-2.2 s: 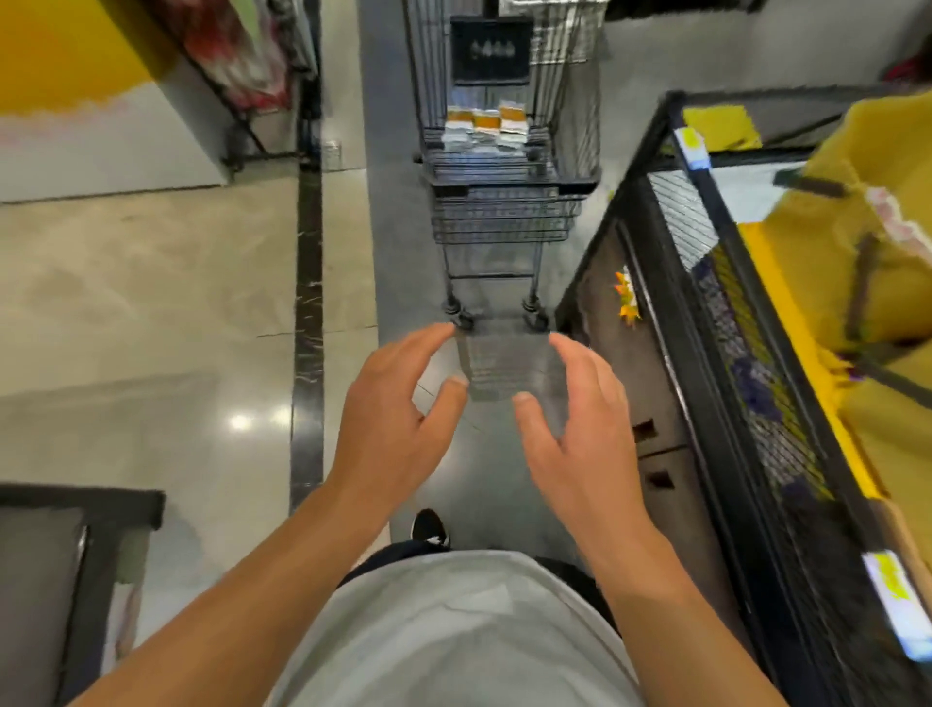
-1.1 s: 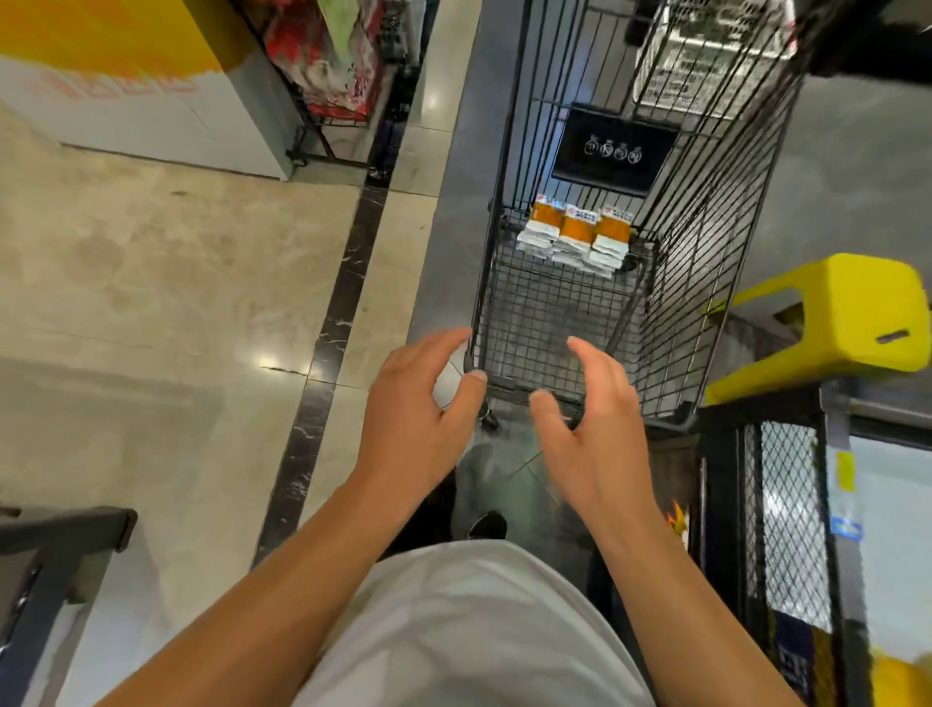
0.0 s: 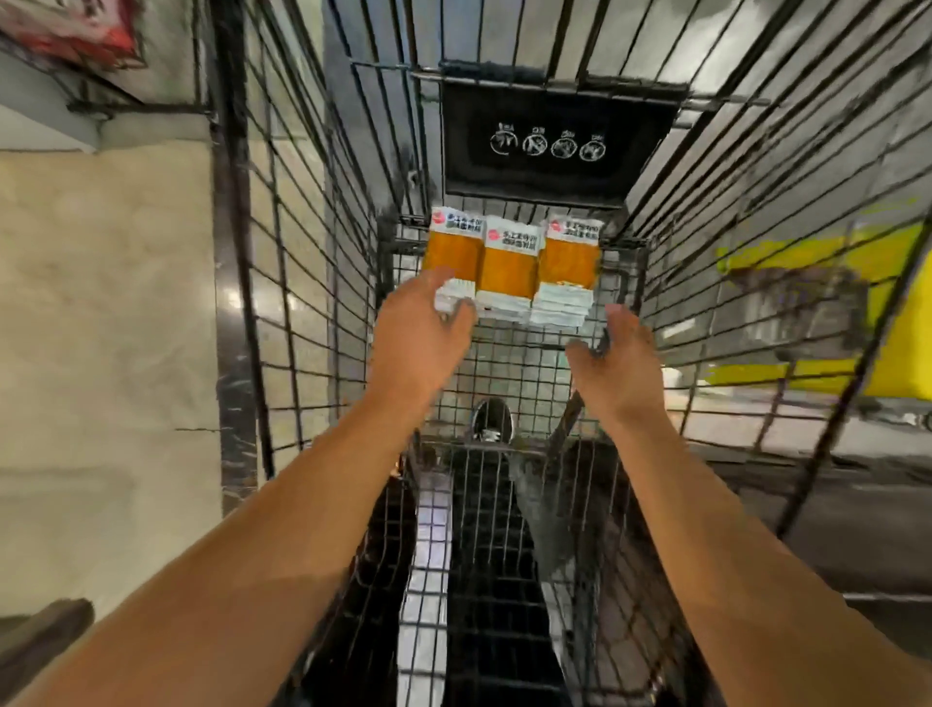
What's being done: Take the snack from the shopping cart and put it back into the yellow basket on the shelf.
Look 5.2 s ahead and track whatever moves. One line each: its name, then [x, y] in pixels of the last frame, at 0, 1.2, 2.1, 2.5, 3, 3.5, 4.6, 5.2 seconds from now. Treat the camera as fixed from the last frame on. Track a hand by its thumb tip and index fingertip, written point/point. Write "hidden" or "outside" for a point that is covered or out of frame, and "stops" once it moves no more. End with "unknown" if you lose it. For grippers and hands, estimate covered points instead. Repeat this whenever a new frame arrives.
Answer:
orange snack packets with white ends: [453, 254] [447, 295] outside outside outside outside outside outside
orange snack packets with white ends: [569, 261] [588, 317] outside outside outside outside hidden hidden
left hand: [466, 298]/[452, 267] [448, 308]/[442, 299] outside outside outside outside outside outside
right hand: [573, 340]/[599, 314] [570, 323]/[590, 305] outside outside outside outside unknown

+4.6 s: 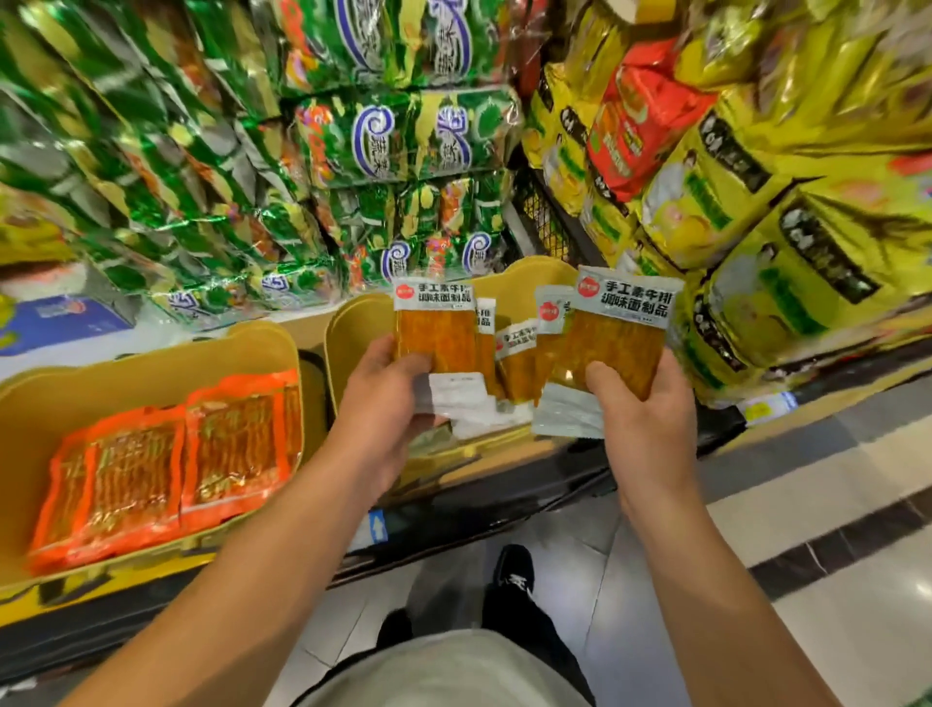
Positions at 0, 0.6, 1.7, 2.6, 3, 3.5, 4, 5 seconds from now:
orange snack packets with white ends: [441, 347] [457, 373] [401, 407] [401, 407] [401, 407] [401, 407] hidden hidden
orange snack packets with white ends: [601, 353] [607, 277] [442, 356] [443, 375] [446, 376] [487, 424] hidden hidden
left hand: [430, 356]/[429, 330] [464, 381]/[455, 358] [354, 376]/[330, 351] [339, 426]/[328, 367] [361, 452]/[339, 398] [376, 598]/[334, 543] outside unknown
right hand: [592, 361]/[602, 344] [594, 294]/[605, 283] [454, 342]/[445, 350] [408, 388]/[417, 365] [411, 407]/[409, 374] [431, 562]/[409, 483] outside outside

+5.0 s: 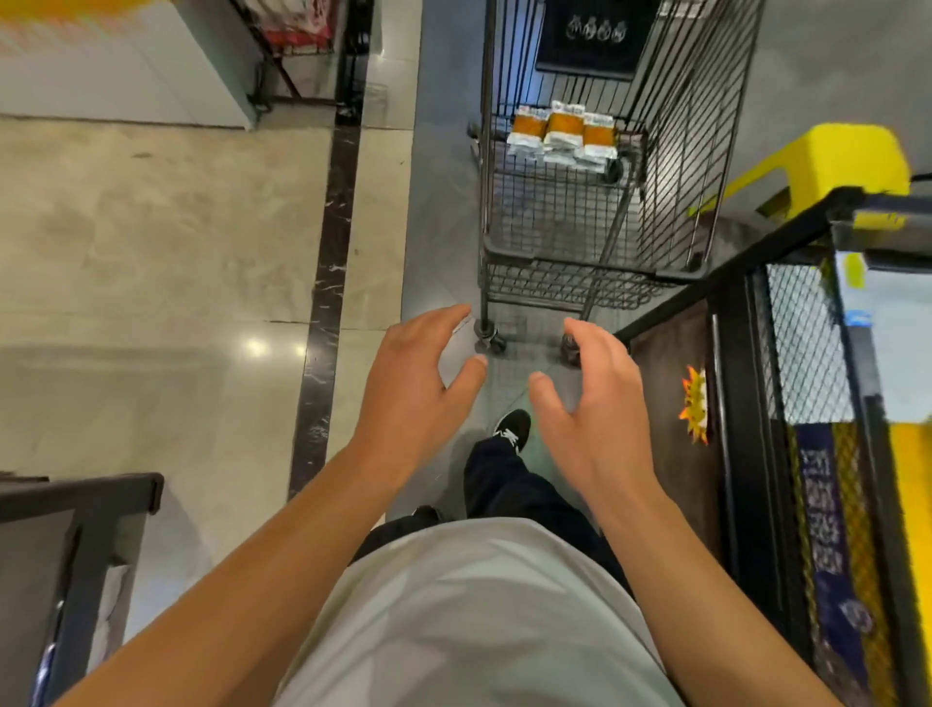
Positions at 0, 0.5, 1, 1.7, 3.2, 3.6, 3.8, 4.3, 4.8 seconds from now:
orange snack packets with white ends: [527, 128] [527, 128] [527, 128] [527, 128] [580, 98] [595, 51] [612, 48] [783, 239] outside
orange snack packets with white ends: [599, 137] [599, 137] [599, 137] [599, 137] [640, 103] [693, 46] [731, 61] [893, 403] outside
left hand: [476, 354]/[467, 302] [549, 149]/[535, 109] [571, 23]/[564, 0] [568, 97]/[555, 93] [573, 90]/[574, 79] [577, 38]/[587, 39] [586, 31]/[605, 27] [746, 220]/[777, 223] outside
right hand: [538, 374]/[564, 321] [581, 168]/[603, 132] [603, 45]/[631, 34] [609, 107]/[613, 105] [639, 103]/[640, 103] [691, 45]/[692, 37] [729, 60]/[748, 36] [882, 406]/[914, 394] outside

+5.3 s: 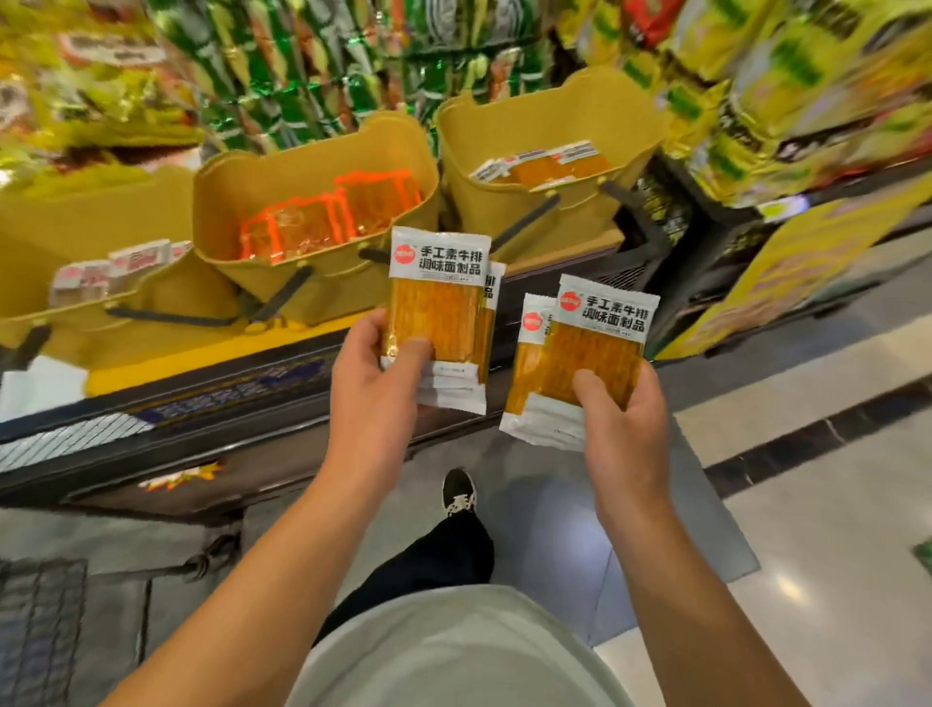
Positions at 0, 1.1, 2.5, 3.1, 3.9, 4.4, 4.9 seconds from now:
orange snack packets with white ends: [440, 319] [407, 130] [496, 171] [493, 174] [493, 174] hidden hidden
orange snack packets with white ends: [581, 363] [502, 149] [539, 171] [534, 164] [534, 164] hidden hidden
left hand: [420, 335]/[425, 315] [410, 130]/[385, 133] [505, 140]/[471, 130] [515, 125]/[480, 110] [456, 334]/[408, 320] outside outside
right hand: [581, 373]/[584, 359] [510, 149]/[515, 147] [543, 155]/[547, 138] [523, 137]/[537, 115] [506, 299]/[469, 270] [352, 644]/[270, 586] outside

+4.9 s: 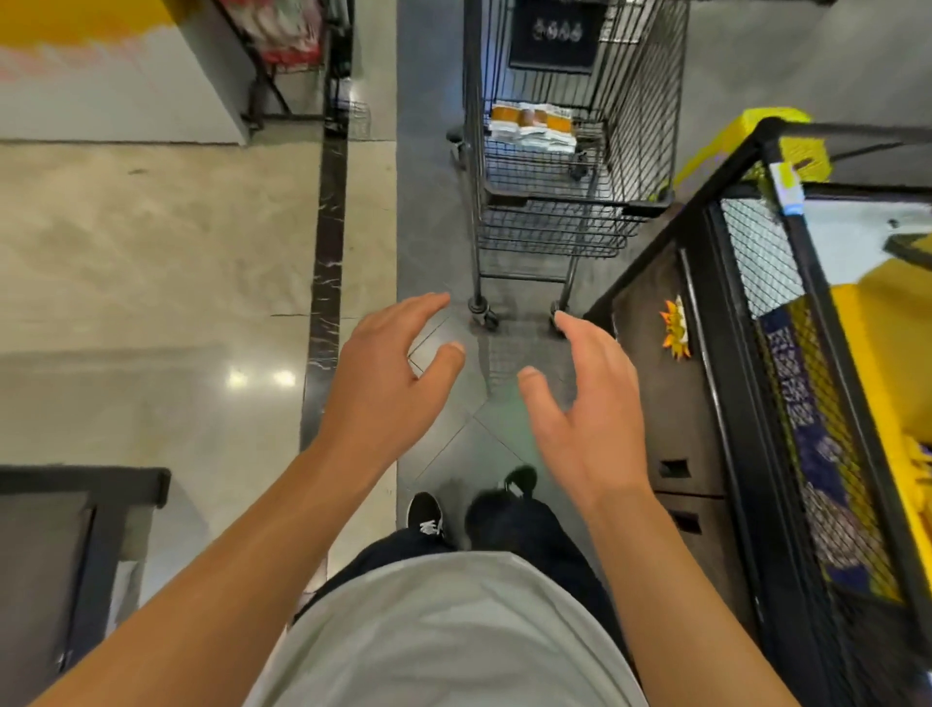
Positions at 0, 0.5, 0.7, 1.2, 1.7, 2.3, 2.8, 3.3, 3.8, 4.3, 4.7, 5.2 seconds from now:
orange snack packets with white ends: [504, 118] [504, 118] [504, 118] [504, 118] [504, 118] [504, 118] [507, 119] [503, 118] [525, 102] [525, 34] outside [771, 142]
orange snack packets with white ends: [559, 127] [559, 127] [559, 127] [559, 127] [559, 127] [559, 127] [558, 125] [568, 133] [593, 109] [607, 39] [659, 35] [808, 268]
left hand: [454, 341]/[448, 291] [485, 149]/[473, 115] [499, 108]/[488, 77] outside outside [519, 92]/[507, 96] [511, 122]/[500, 123] [507, 119]/[499, 120] [529, 95]/[520, 101] [525, 27]/[523, 23] outside [770, 132]/[784, 134]
right hand: [530, 366]/[558, 310] [548, 163]/[568, 134] [558, 115]/[578, 86] [559, 14]/outside [566, 4]/outside [571, 112]/[581, 114] [556, 133]/[571, 137] [571, 138]/[579, 146] [596, 117]/[596, 118] [601, 49]/[613, 44] [655, 56]/[676, 39] [766, 297]/[801, 280]

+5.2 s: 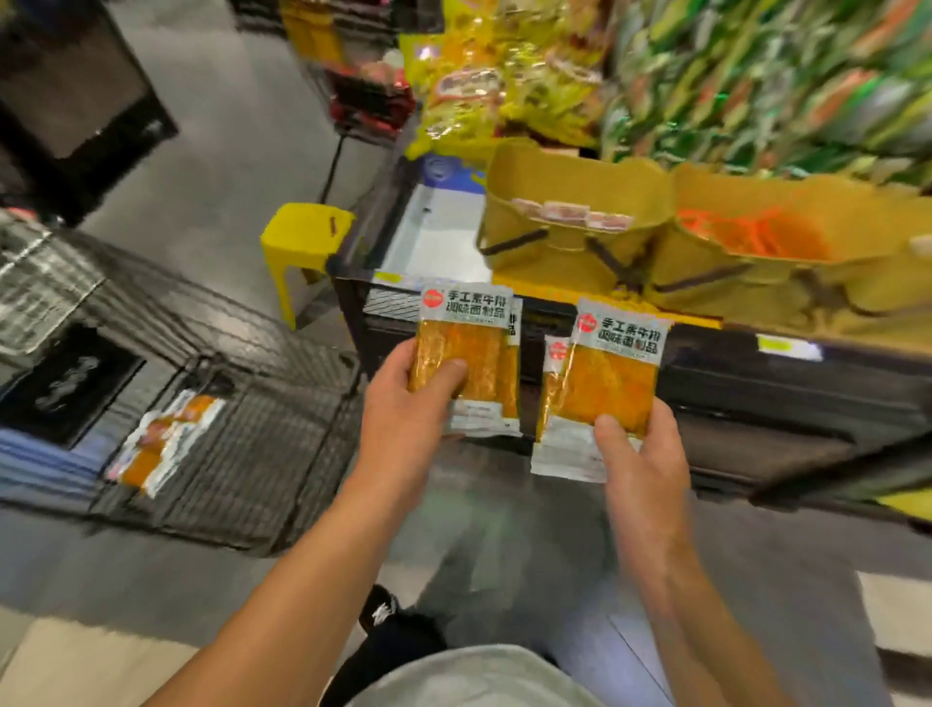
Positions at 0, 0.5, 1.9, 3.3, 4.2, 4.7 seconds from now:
orange snack packets with white ends: [466, 359] [820, 423] outside outside outside outside
orange snack packets with white ends: [601, 391] outside outside outside hidden hidden
left hand: [463, 360]/[463, 347] [820, 422]/[829, 410] outside outside outside outside
right hand: [600, 416]/[602, 393] outside outside outside outside outside

